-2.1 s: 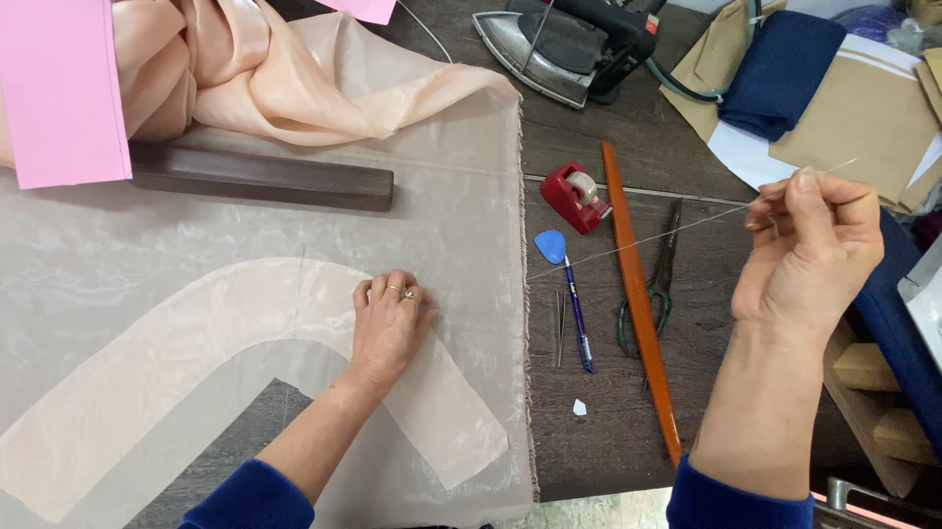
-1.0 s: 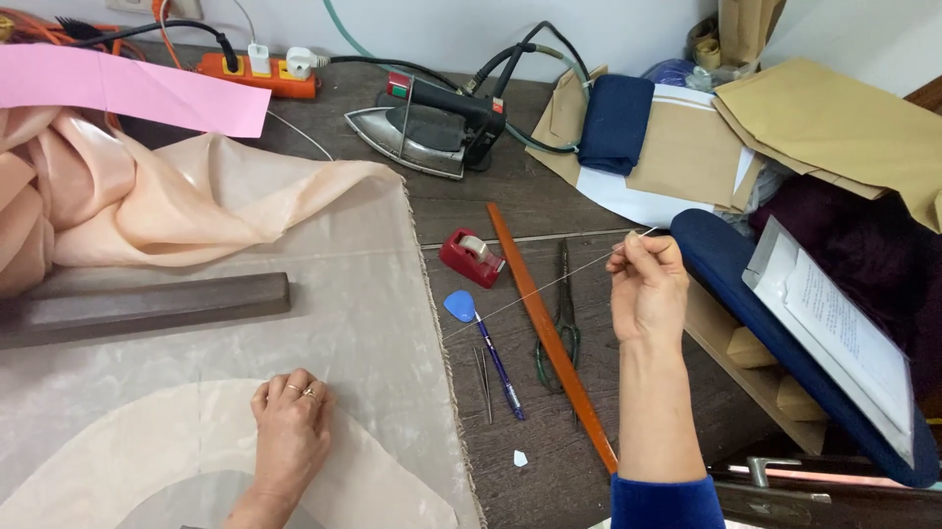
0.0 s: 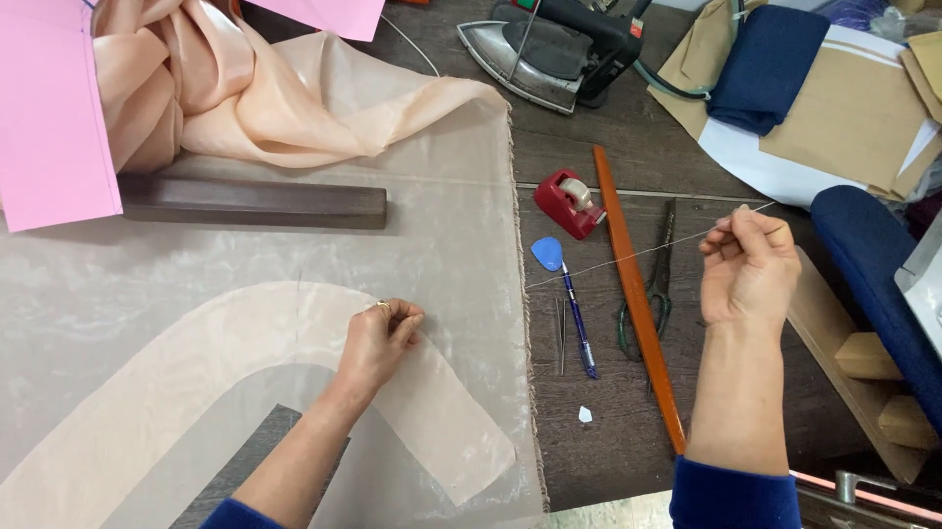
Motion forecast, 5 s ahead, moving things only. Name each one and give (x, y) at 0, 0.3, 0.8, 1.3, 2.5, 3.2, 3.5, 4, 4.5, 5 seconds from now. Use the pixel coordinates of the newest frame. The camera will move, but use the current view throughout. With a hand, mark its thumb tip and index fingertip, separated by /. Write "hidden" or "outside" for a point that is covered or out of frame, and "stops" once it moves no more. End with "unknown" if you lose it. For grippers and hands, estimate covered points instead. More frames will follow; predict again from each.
sewing needle with white thread: (761, 207) (771, 210) (770, 213) (787, 215) (721, 222) (429, 328) (414, 326) (414, 315) (416, 317) (408, 330)
left hand: (414, 319)/(419, 325) (412, 322)/(420, 316) (408, 324)/(420, 313) (387, 316)/(390, 330) (381, 318)/(379, 312) (365, 368)/(375, 336) (384, 365)/(391, 332) (379, 368)/(387, 339) (382, 374)/(388, 343) (392, 367)/(396, 334)
right hand: (735, 212)/(746, 225) (748, 213)/(760, 224) (746, 217)/(758, 229) (760, 217)/(775, 236) (703, 232)/(713, 247) (434, 334)/(435, 327) (420, 333)/(419, 328) (425, 328)/(424, 323) (426, 330)/(426, 325) (413, 338)/(411, 335)

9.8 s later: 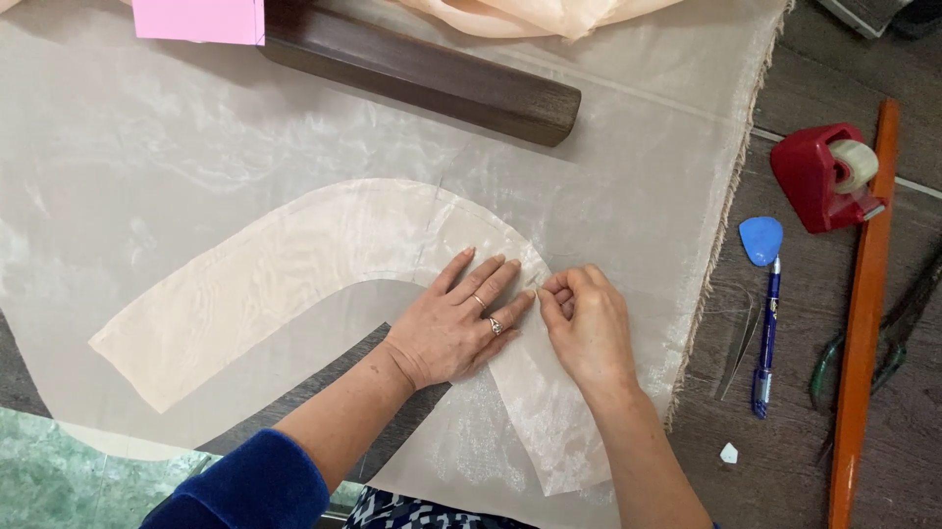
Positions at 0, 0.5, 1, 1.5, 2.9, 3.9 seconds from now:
sewing needle with white thread: (537, 285) (536, 285) (516, 255) (512, 251) outside outside
right hand: (544, 295)/(547, 293) (545, 294)/(547, 293) (522, 268)/(524, 254) (523, 258)/(521, 250) outside outside

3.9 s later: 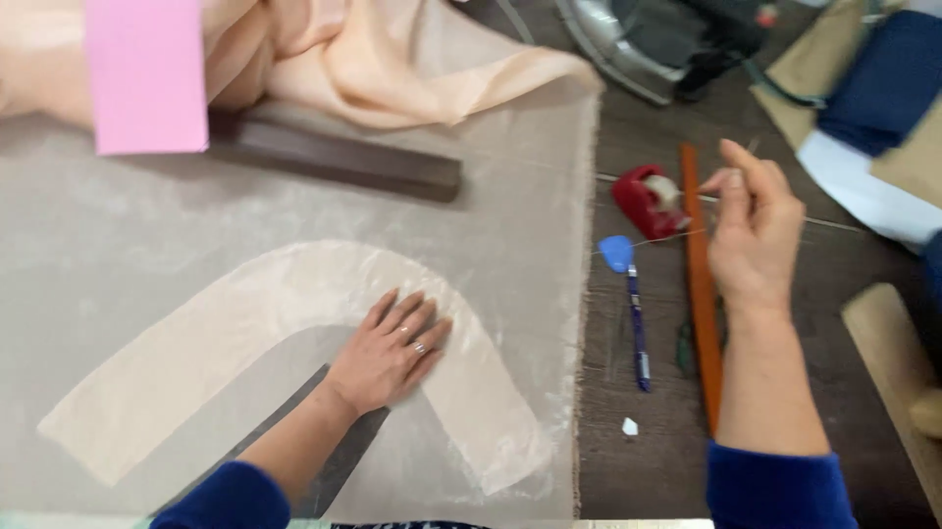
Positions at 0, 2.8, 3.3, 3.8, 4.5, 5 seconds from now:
sewing needle with white thread: (748, 154) hidden hidden (456, 291) (441, 291) (442, 294)
left hand: (440, 355)/(449, 322) (442, 352)/(448, 322) (444, 353)/(451, 321) (418, 337)/(421, 300) (429, 333)/(433, 302) (431, 331)/(434, 302)

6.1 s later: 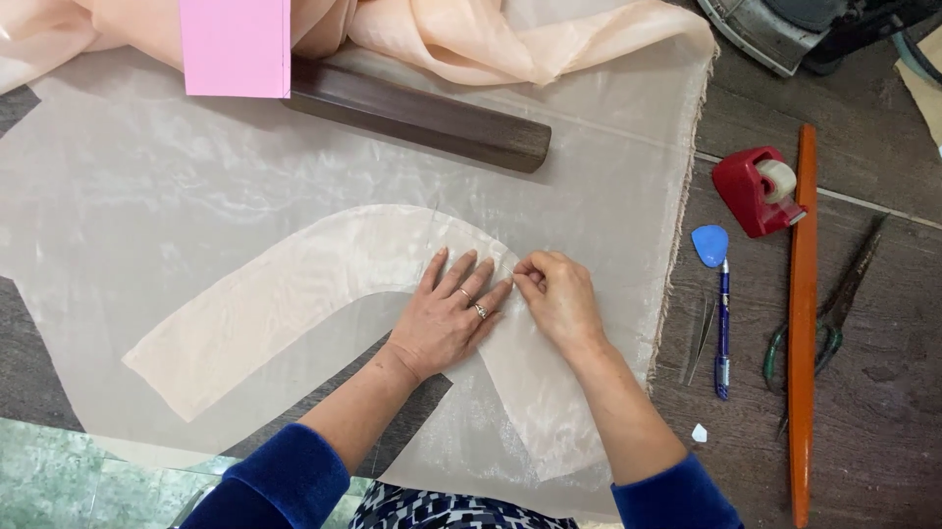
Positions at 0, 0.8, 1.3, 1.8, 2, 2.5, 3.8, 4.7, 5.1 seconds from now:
sewing needle with white thread: (512, 273) (508, 269) (509, 268) (510, 269) (510, 270) (511, 271) (480, 253) stops
right hand: (521, 280)/(516, 275) (517, 278)/(514, 272) (517, 277)/(514, 272) (516, 276)/(518, 273) (517, 277)/(519, 275) (517, 279)/(517, 276) (482, 258)/(494, 260) (488, 259)/(484, 247) (489, 258)/(481, 254)

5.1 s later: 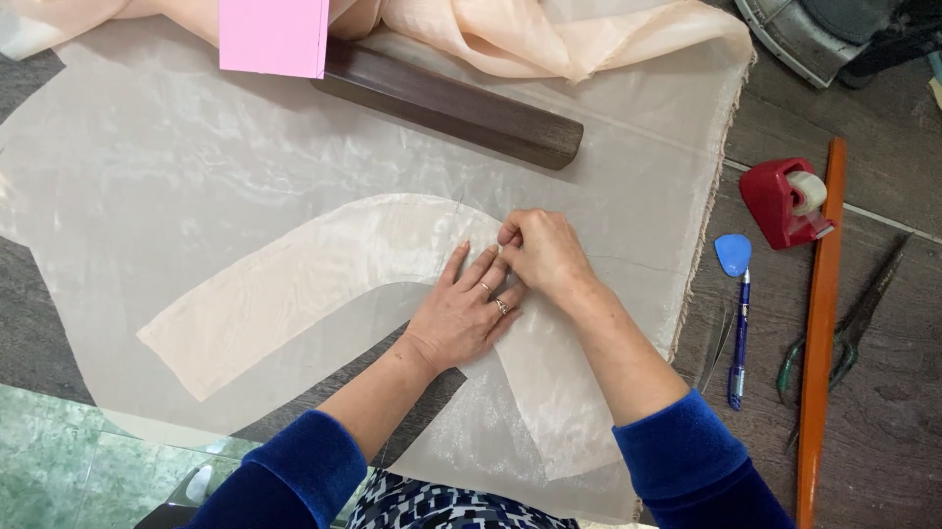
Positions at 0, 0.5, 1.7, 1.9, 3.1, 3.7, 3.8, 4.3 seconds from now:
sewing needle with white thread: (500, 245) (498, 241) (509, 237) (508, 238) (582, 188) (806, 174) (848, 180) outside
right hand: (513, 252)/(505, 247) (508, 240)/(505, 241) (517, 242)/(515, 228) (518, 242)/(514, 228) (583, 192)/(581, 193) (801, 182)/(787, 187) (845, 186)/(831, 191) outside

